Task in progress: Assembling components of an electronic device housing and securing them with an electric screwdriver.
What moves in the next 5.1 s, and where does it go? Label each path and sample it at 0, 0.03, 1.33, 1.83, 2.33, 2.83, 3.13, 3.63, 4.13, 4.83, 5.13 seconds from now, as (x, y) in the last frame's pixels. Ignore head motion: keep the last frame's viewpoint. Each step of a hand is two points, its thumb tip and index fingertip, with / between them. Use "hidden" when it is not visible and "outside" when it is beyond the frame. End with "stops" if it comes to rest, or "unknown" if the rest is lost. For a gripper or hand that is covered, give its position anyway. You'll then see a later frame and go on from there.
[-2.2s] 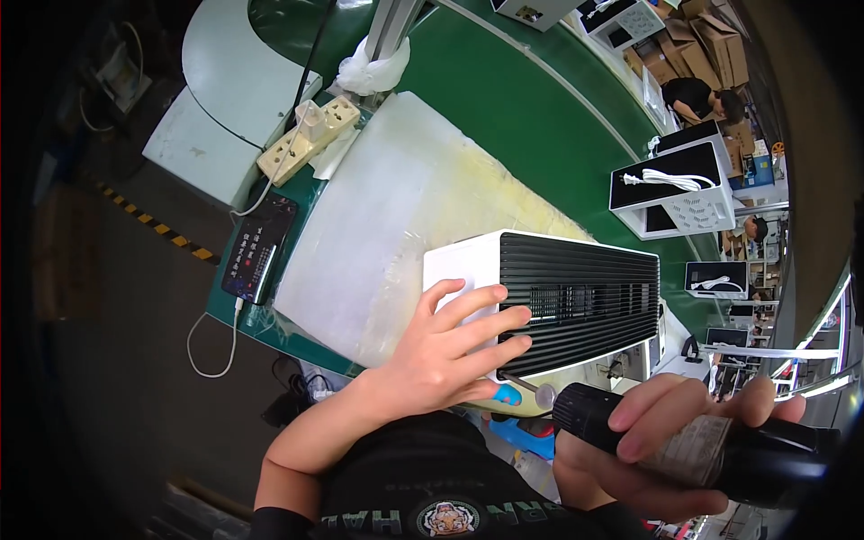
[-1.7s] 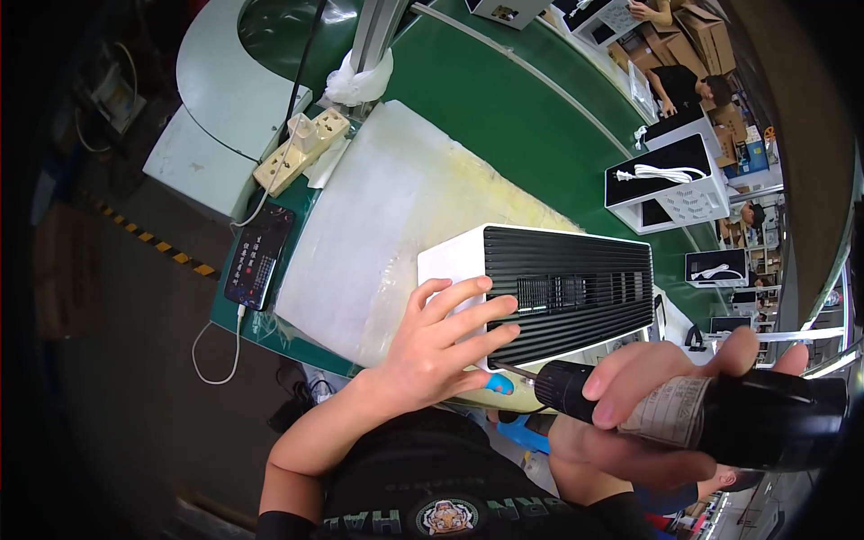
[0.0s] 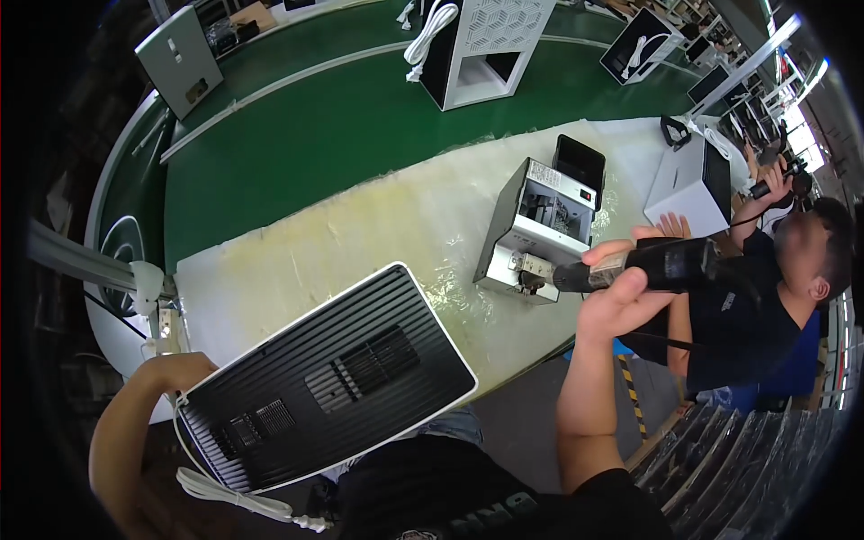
white device housing with black grille: (328, 381) (328, 382) (349, 403) (344, 402) (347, 375) (333, 383) (333, 393) (331, 395) (327, 379) (340, 348) (342, 360)
black electric screwdriver: (635, 269) (630, 264) (495, 164) (438, 135) (617, 261) (540, 411) (141, 363) (131, 317) (662, 300) (660, 317) (199, 504)
left hand: (220, 389)/(219, 390) (218, 387)/(216, 386) (368, 312)/(393, 267) (370, 319)/(385, 268) (344, 322)/(346, 285) (273, 378)/(276, 337) (273, 371)/(278, 338) (276, 374)/(281, 342) (181, 390)/(186, 363) (226, 412)/(225, 373) (244, 407)/(234, 375)
right hand: (644, 273)/(671, 234) (631, 272)/(666, 232) (504, 146)/(587, 8) (426, 156)/(522, 5) (612, 275)/(666, 239) unknown

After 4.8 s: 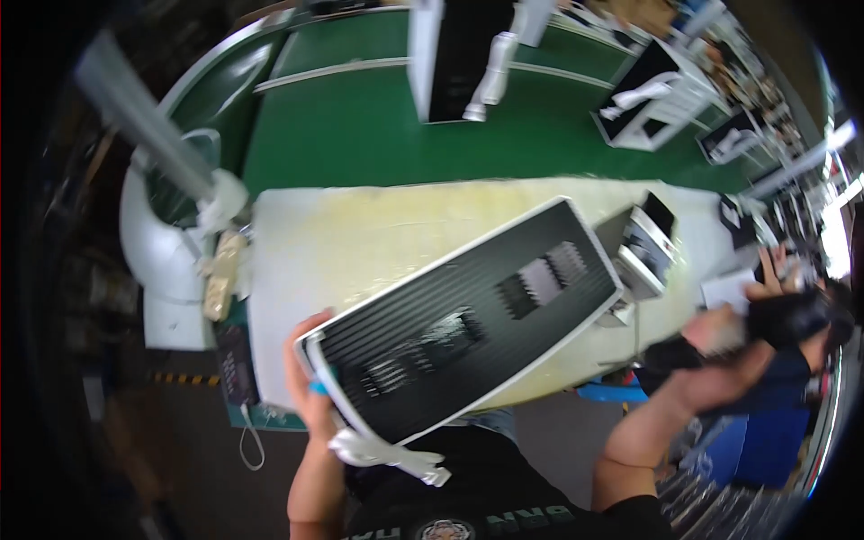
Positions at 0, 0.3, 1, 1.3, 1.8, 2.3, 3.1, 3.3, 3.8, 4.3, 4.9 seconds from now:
white device housing with black grille: (462, 324) (460, 336) (468, 352) (464, 354) (444, 359) (452, 319) (462, 312) (458, 314) (457, 320) (455, 324) (451, 343)
black electric screwdriver: (743, 331) (667, 402) (234, 310) (227, 314) (236, 291) (769, 356) (731, 379) (403, 401) (253, 327) (279, 316) (271, 316)
left hand: (319, 365)/(315, 322) (344, 364)/(334, 326) (362, 359)/(348, 323) (361, 360)/(346, 322) (351, 361)/(339, 321) (314, 367)/(314, 321) (346, 353)/(332, 315) (357, 354)/(339, 317) (365, 351)/(346, 311) stops

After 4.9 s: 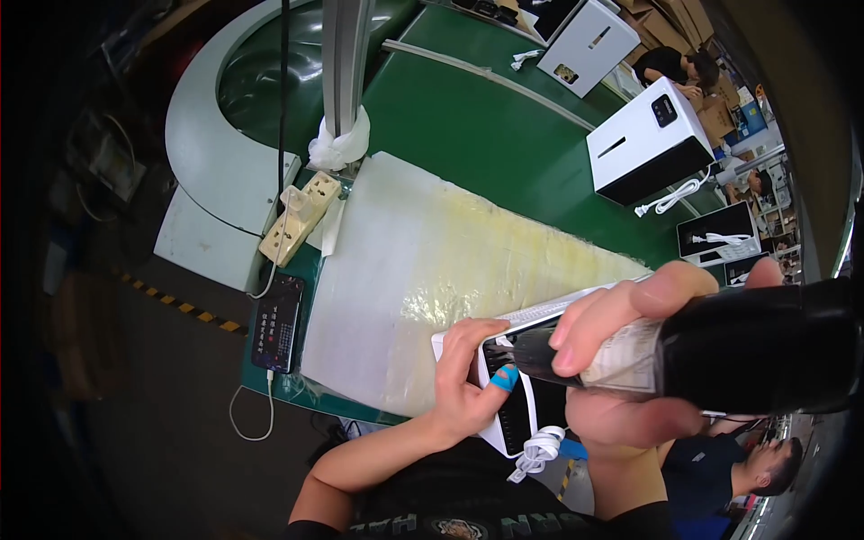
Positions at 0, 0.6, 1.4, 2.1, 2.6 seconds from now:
white device housing with black grille: (547, 378) (530, 332) (549, 222) (600, 108) (599, 110)
black electric screwdriver: (682, 354) (691, 394) (578, 392) stops
left hand: (514, 369)/(503, 329) (450, 324)/(441, 341) (554, 109)/(589, 102) (604, 78)/(639, 75) (596, 104)/(621, 88)
right hand: (803, 415)/(817, 279) (711, 406)/(715, 373) (592, 392)/(572, 365) (593, 392)/(573, 366) (592, 384)/(576, 358)

